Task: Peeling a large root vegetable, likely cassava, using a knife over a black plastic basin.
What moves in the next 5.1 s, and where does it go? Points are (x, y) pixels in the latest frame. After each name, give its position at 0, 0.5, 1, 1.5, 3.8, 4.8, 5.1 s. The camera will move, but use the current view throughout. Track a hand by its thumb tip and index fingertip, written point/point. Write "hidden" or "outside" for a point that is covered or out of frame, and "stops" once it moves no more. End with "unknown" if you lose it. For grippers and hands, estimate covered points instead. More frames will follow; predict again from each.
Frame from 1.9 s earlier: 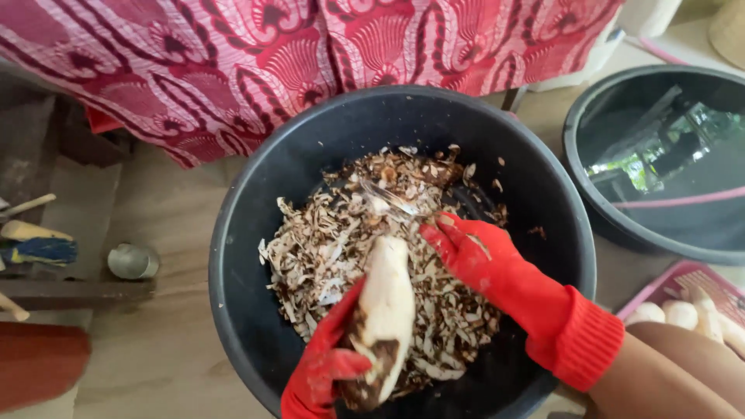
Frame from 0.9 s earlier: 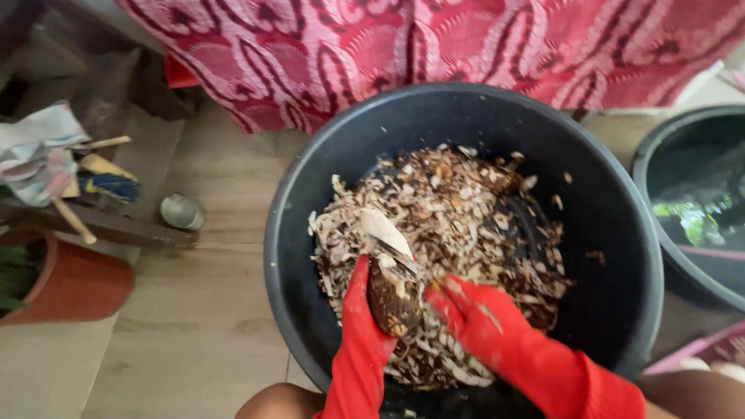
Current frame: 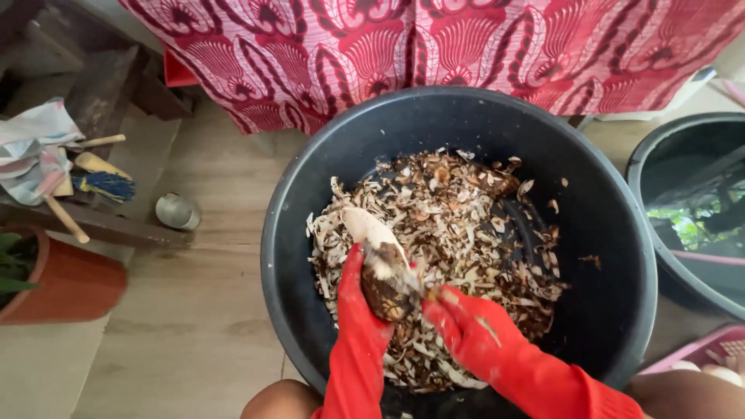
large white root vegetable: (382, 263) (398, 267) (416, 284) (394, 265) (415, 281) (407, 289) (401, 274)
yellow-handled peeler knife: (412, 285) (419, 267) (430, 237) (424, 263) (434, 238) (435, 240) (406, 292)
left hand: (361, 248)/(382, 239) (379, 255)/(395, 244) (400, 266)/(411, 249) (372, 259)/(380, 239) (401, 263)/(406, 252) (385, 271)/(421, 268) (384, 260)/(415, 258)
right hand: (433, 299)/(437, 310) (432, 287)/(435, 303) (446, 257)/(451, 267) (452, 271)/(436, 282) (445, 264)/(451, 272) (459, 258)/(450, 255) (441, 294)/(449, 315)

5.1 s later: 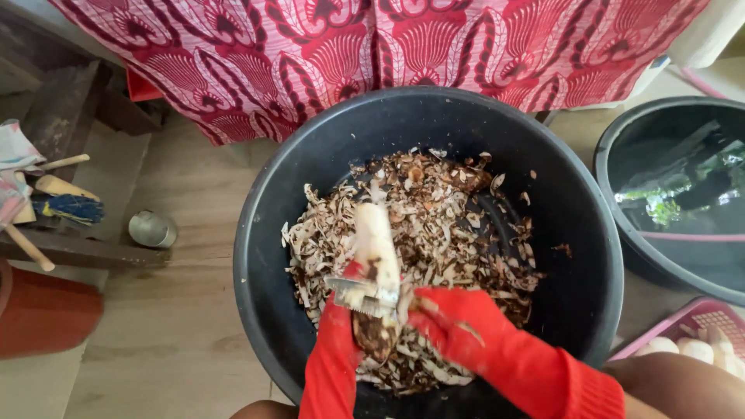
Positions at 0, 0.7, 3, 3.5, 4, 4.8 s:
large white root vegetable: (376, 277) (371, 284) (389, 292) (382, 288) (377, 291) (354, 278)
yellow-handled peeler knife: (382, 296) (435, 215) (418, 230) (418, 242) (410, 243) (397, 294)
left hand: (358, 265)/(390, 260) (347, 275)/(383, 267) (367, 274)/(385, 255) (353, 271)/(368, 248) (348, 277)/(388, 271) (320, 287)/(323, 266)
right hand: (416, 295)/(425, 315) (463, 233)/(454, 234) (438, 256)/(436, 248) (438, 256)/(438, 254) (434, 258)/(428, 255) (427, 302)/(417, 317)

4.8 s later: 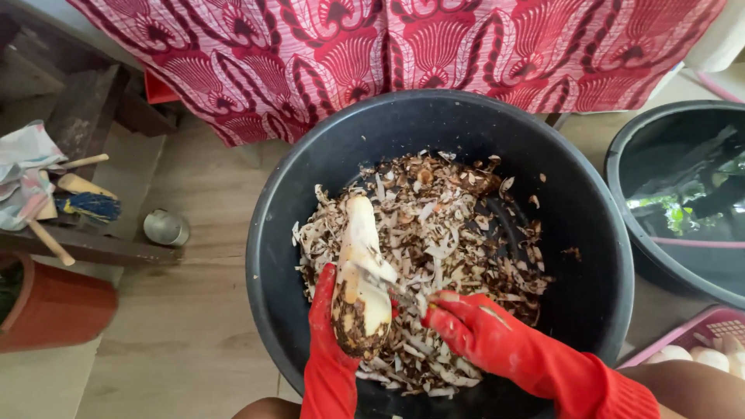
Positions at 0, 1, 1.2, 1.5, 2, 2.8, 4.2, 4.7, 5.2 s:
large white root vegetable: (362, 277) (363, 274) (376, 276) (378, 278) (380, 279) (394, 282) (396, 280) (380, 274) (401, 285)
yellow-handled peeler knife: (404, 292) (433, 242) (404, 290) (390, 283) (406, 276) (415, 263) (424, 244) (407, 299) (420, 256)
left hand: (328, 285)/(332, 265) (331, 272)/(377, 261) (364, 270)/(374, 253) (357, 273)/(374, 253) (390, 240)/(406, 242) (367, 276)/(377, 262) (370, 258)/(392, 253) (358, 253)/(389, 253) (376, 266)/(388, 262)
right hand: (434, 300)/(424, 316) (445, 261)/(447, 263) (438, 290)/(427, 290) (411, 304)/(419, 301) (428, 271)/(433, 277) (446, 278)/(435, 275) (453, 269)/(440, 266) (471, 270)/(462, 265) (457, 280)/(447, 289)

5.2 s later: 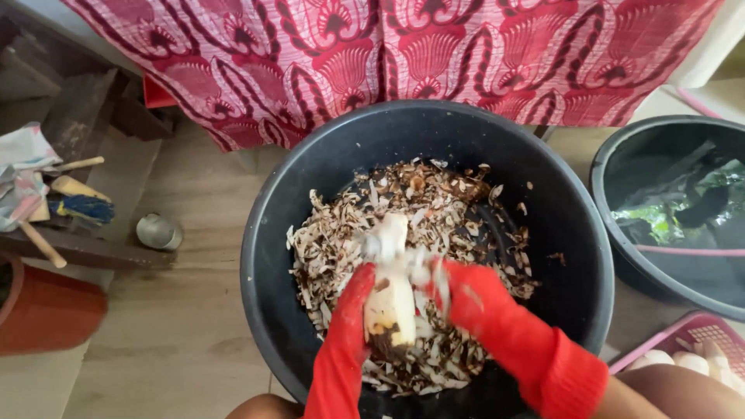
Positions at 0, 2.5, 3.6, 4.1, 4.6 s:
large white root vegetable: (390, 289) (387, 288) (366, 276) (417, 308) (395, 326)
yellow-handled peeler knife: (410, 262) (409, 248) (425, 294) (467, 248) (409, 250)
left hand: (366, 269)/(378, 267) (359, 281)/(375, 283) (359, 276)/(358, 248) (405, 313)/(400, 271) (409, 305)/(381, 266)
right hand: (445, 285)/(435, 293) (442, 285)/(427, 274) (433, 277)/(413, 306) (465, 233)/(454, 253) (424, 269)/(417, 267)

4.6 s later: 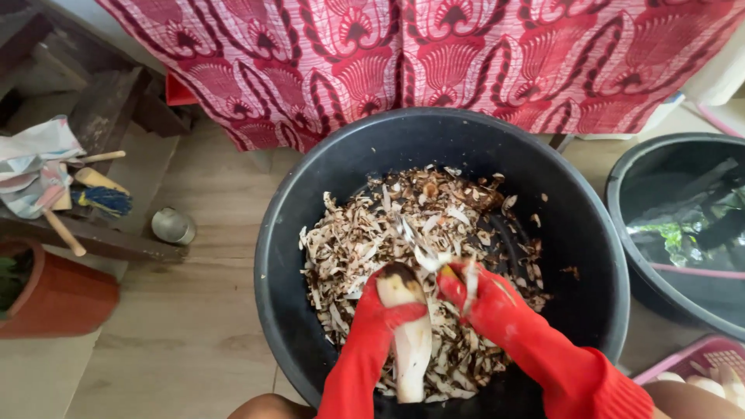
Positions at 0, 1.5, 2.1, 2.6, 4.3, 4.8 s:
large white root vegetable: (409, 332) (400, 301) (392, 299) (400, 298) (408, 331) (399, 319)
yellow-handled peeler knife: (426, 256) (433, 305) (432, 301) (424, 293) (436, 252) (422, 275)
left hand: (424, 312)/(396, 271) (414, 329)/(395, 263) (399, 327)/(391, 266) (413, 316)/(394, 270) (429, 328)/(407, 261) (420, 315)/(387, 253)
right hand: (441, 276)/(433, 273) (448, 320)/(456, 311) (446, 324)/(440, 304) (442, 309)/(440, 316) (463, 266)/(460, 261) (450, 288)/(444, 278)

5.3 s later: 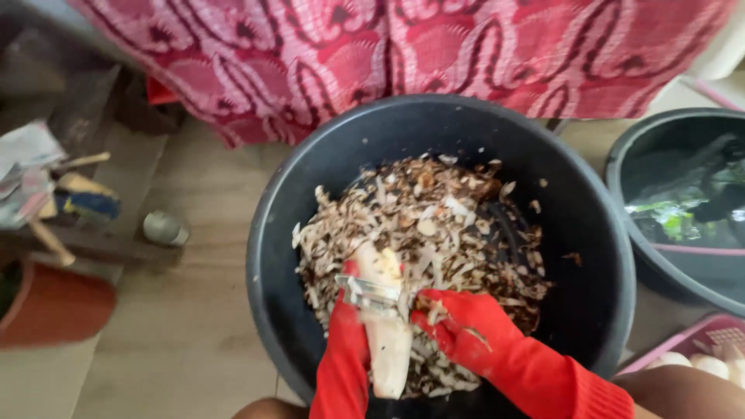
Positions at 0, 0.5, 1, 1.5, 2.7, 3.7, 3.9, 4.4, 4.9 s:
large white root vegetable: (385, 319) (396, 331) (406, 341) (369, 313) (371, 310) (391, 326) (390, 324) (399, 317) (399, 331)
yellow-handled peeler knife: (391, 299) (411, 268) (421, 248) (417, 298) (420, 291) (398, 310) (400, 276) (421, 261) (409, 280)
left hand: (356, 275)/(374, 265) (380, 294)/(391, 279) (380, 272)/(389, 263) (328, 270)/(335, 257) (345, 262)/(343, 241) (356, 271)/(373, 250) (362, 276)/(374, 249) (393, 289)/(385, 255) (418, 306)/(392, 260)
right hand: (425, 299)/(423, 310) (438, 290)/(441, 300) (437, 271)/(440, 263) (441, 316)/(442, 301) (447, 309)/(452, 314) (428, 326)/(428, 312) (435, 299)/(430, 284) (452, 283)/(446, 277) (430, 294)/(440, 306)

